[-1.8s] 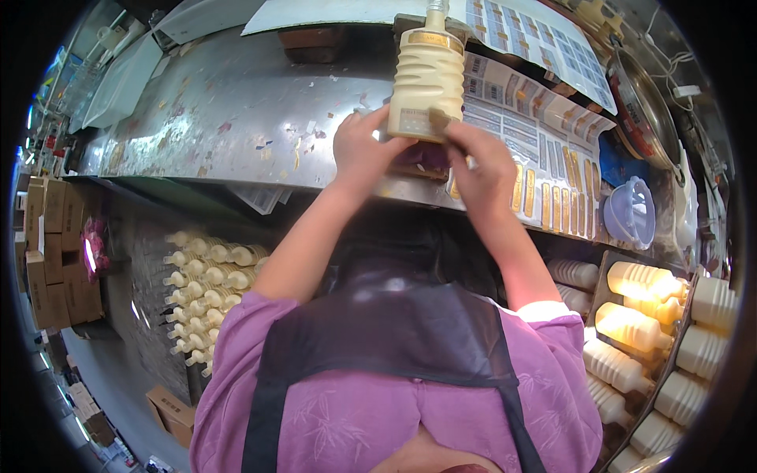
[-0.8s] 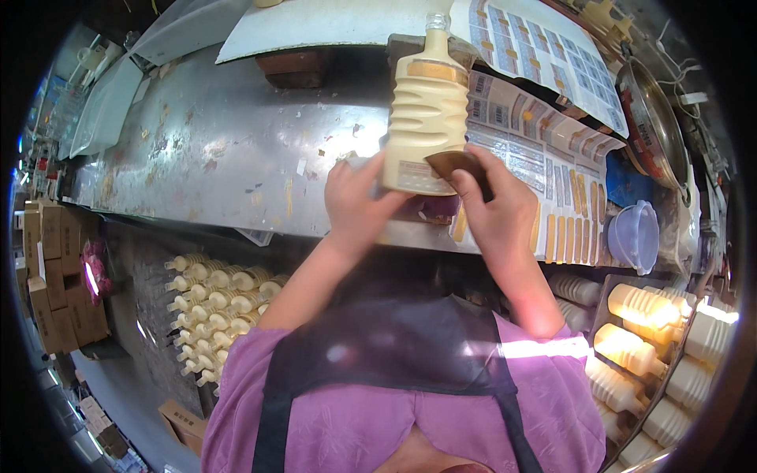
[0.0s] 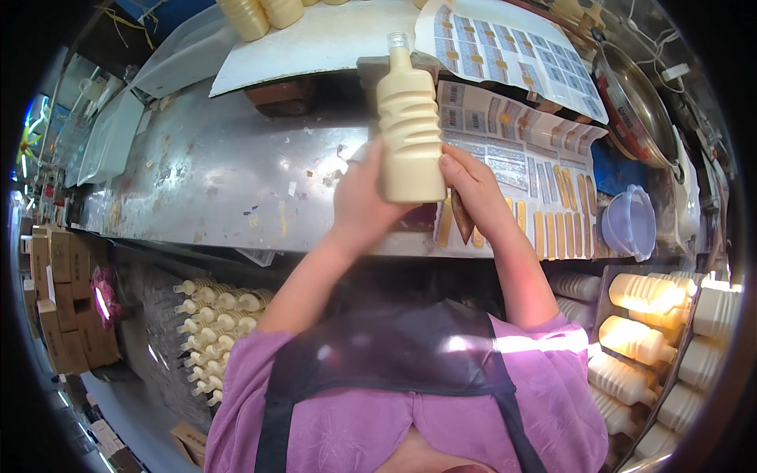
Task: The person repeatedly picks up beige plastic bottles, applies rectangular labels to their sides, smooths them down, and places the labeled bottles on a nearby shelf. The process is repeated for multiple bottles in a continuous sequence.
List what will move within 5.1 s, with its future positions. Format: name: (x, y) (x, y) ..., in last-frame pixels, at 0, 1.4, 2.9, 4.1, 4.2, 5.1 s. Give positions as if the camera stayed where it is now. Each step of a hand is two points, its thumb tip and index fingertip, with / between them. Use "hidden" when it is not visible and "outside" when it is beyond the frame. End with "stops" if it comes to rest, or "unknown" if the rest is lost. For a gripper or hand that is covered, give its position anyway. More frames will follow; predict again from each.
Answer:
brown flat scraper card: (461, 215) (512, 258) (512, 248) (524, 248) (521, 247) (450, 150)
silver patterned strip label: hidden (505, 190) (507, 182) (502, 163) (498, 171) (402, 96)
left hand: (417, 203)/(380, 139) (403, 214)/(371, 154) (487, 204)/(490, 178) (493, 179)/(489, 171) (487, 186)/(480, 171) (375, 89)/(376, 90)
right hand: (443, 158)/(430, 147) (509, 220)/(510, 207) (520, 204)/(519, 189) (501, 197)/(505, 177) (492, 194)/(493, 173) (428, 88)/(432, 99)

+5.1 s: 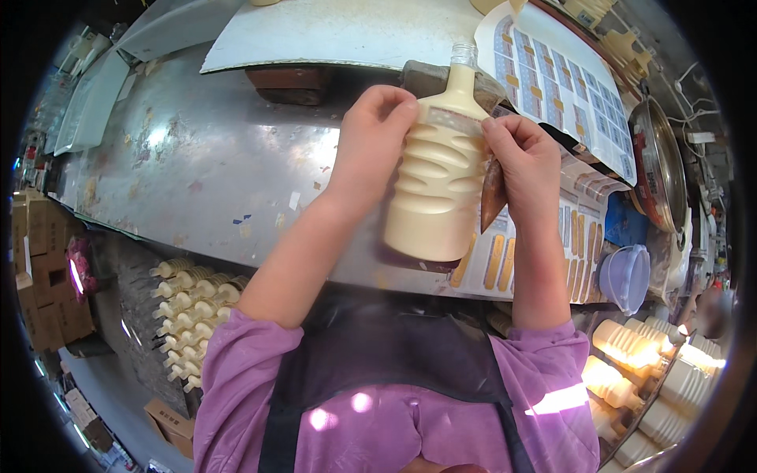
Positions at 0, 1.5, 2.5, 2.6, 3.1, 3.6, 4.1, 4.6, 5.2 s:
brown flat scraper card: (492, 196) (485, 194) (479, 198) (481, 197) (498, 195) (485, 196) (485, 221) (492, 220) (493, 199)
left hand: (421, 103)/(418, 101) (432, 100)/(430, 101) (438, 102)/(433, 100) (440, 103)/(433, 101) (436, 102)/(434, 101) (429, 99)/(434, 102) (443, 162)/(401, 98) (452, 174)/(408, 104) (441, 141)/(407, 99)
right hand: (485, 119)/(483, 130) (481, 118)/(478, 129) (474, 121)/(468, 112) (475, 122)/(468, 112) (497, 127)/(471, 120) (479, 123)/(468, 110) (487, 150)/(472, 130) (493, 147)/(476, 128) (494, 127)/(474, 127)

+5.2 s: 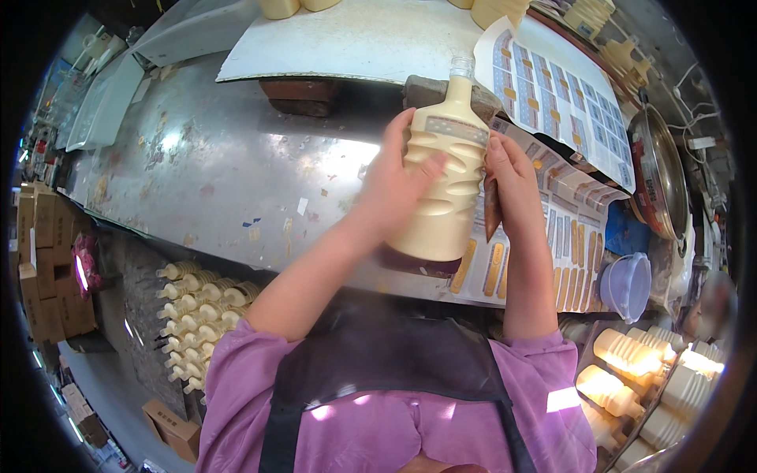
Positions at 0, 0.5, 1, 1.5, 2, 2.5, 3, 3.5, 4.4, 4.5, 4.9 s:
silver patterned strip label: (455, 130) (456, 131) (455, 130) (458, 131) (449, 132) (451, 131) (451, 131) (451, 133) (448, 137) (448, 140) (453, 145)
left hand: (441, 152)/(411, 112) (430, 113)/(431, 108) (416, 113)/(424, 106) (449, 174)/(411, 117) (438, 169)/(409, 113) (426, 113)/(430, 112) (409, 107)/(425, 107) (404, 101)/(446, 118) (404, 110)/(433, 110) (413, 113)/(433, 112) (418, 119)/(437, 115)
right hand: (492, 139)/(475, 139) (483, 128)/(465, 135) (492, 133)/(475, 150) (490, 160)/(473, 145) (488, 157)/(473, 138) (479, 132)/(470, 123) (484, 131)/(471, 123) (493, 142)/(469, 135) (489, 135)/(471, 125) stops

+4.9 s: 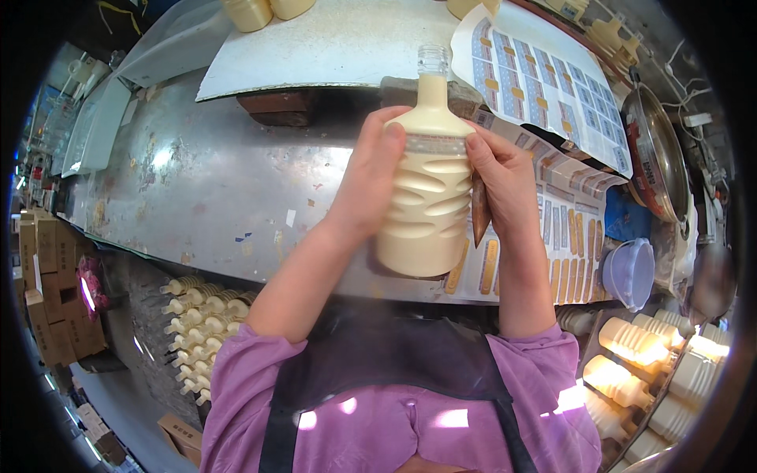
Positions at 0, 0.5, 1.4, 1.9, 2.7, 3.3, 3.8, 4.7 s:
brown flat scraper card: (480, 209) (494, 109) (472, 94) (450, 85) (483, 101) (455, 92) (405, 72) (482, 134)
silver patterned strip label: (433, 144) (436, 129) (439, 128) (440, 130) (441, 133) (429, 128) stops
left hand: (393, 121)/(414, 114) (377, 99)/(424, 109) (443, 171)/(414, 115) (461, 175)/(404, 117) (416, 117)/(433, 123) (386, 112)/(427, 124) (379, 100)/(439, 113) (392, 113)/(422, 125)
right hand: (467, 131)/(454, 121) (501, 92)/(496, 78) (475, 87)/(489, 61) (455, 81)/(469, 51) (483, 103)/(503, 75) (460, 91)/(478, 61) (417, 84)/(428, 56) (481, 146)/(490, 120)

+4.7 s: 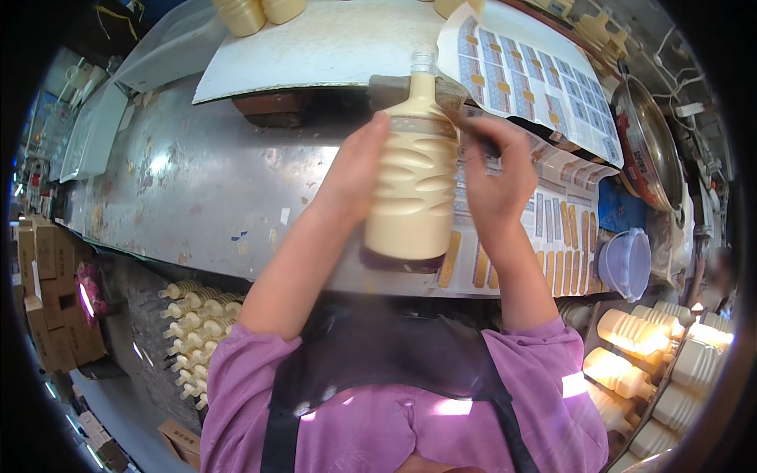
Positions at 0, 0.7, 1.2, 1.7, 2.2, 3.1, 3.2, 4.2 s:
brown flat scraper card: (468, 128) (466, 134) (465, 137) (495, 155) (581, 166) hidden hidden (441, 275)
silver patterned strip label: (419, 125) (439, 126) (415, 124) (403, 120) (402, 123) (420, 116) stops
barcode label: hidden hidden hidden hidden (597, 139) (407, 224) (405, 225) (416, 223)
left hand: (381, 111)/(411, 122) (315, 131)/(360, 113) (416, 184)/(392, 117) (395, 183)/(353, 132) (395, 207)/(357, 153) (378, 218)/(369, 180) (376, 216)/(369, 178) (406, 215)/(371, 176)
right hand: (468, 140)/(476, 114) (358, 154)/(356, 144) (468, 138)/(481, 121) (509, 147)/(505, 135) (602, 140)/(602, 131) (433, 244)/(425, 221) (424, 252)/(413, 228) (426, 221)/(454, 194)

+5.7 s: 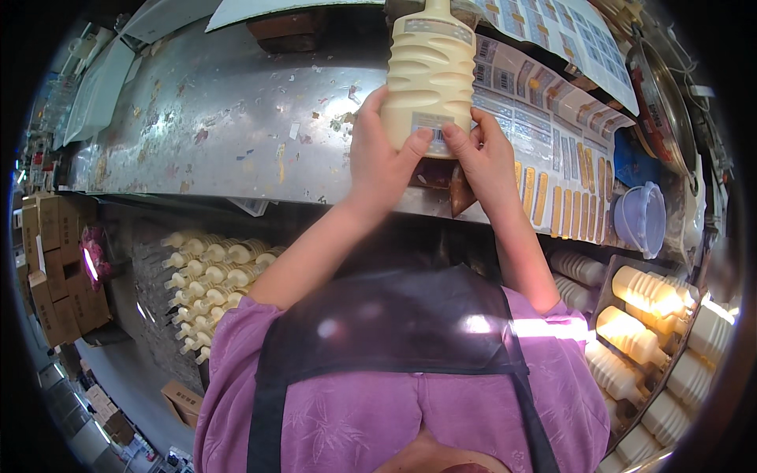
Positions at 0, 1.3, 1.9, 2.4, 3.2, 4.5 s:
brown flat scraper card: (461, 193) (479, 120) (463, 194) (486, 131) hidden hidden
left hand: (428, 132)/(384, 91) (429, 139)/(382, 88) (420, 134)/(383, 91) (427, 140)/(386, 92) (361, 122)/(384, 105) (391, 112)/(384, 96)
right hand: (441, 129)/(464, 113) (491, 107)/(490, 90) (440, 132)/(468, 107) (505, 100)/(489, 95) (401, 182)/(389, 162) (448, 144)/(432, 125)

